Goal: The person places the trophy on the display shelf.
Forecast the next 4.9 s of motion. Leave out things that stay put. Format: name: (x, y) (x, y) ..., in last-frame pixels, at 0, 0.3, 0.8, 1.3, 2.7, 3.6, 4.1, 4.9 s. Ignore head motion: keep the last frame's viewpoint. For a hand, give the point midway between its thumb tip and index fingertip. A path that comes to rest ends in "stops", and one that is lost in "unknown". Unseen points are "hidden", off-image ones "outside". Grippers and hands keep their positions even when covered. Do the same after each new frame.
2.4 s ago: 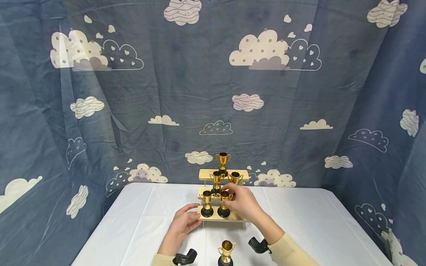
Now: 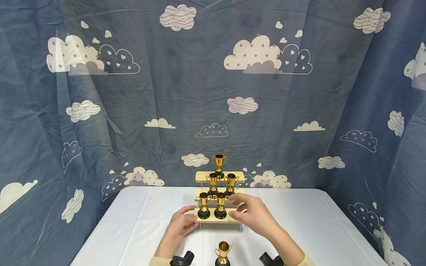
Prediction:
right hand: (234, 205) (235, 210) (234, 222) (232, 233) (227, 248) (227, 248) (227, 249) (228, 245)

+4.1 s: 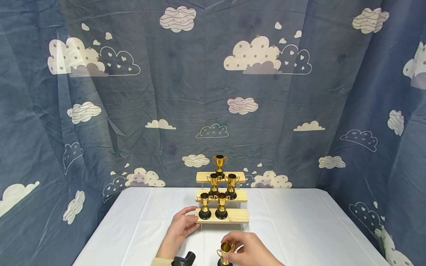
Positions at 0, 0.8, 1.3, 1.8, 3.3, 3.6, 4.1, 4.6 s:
small gold trophy with black base: (226, 255) (226, 252) (226, 250) (226, 248) (234, 235) (235, 231) (237, 223) (239, 216)
right hand: (228, 249) (229, 245) (229, 241) (228, 239) (236, 225) (238, 221) (240, 214) (242, 207)

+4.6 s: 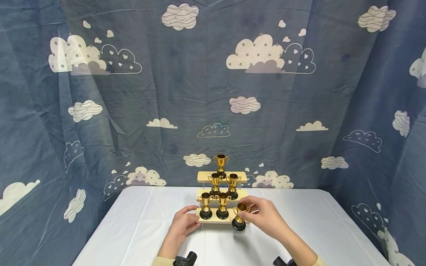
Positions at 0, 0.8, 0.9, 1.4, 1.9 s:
small gold trophy with black base: (240, 216) (242, 209) stops
right hand: (243, 207) (245, 200) (245, 199) stops

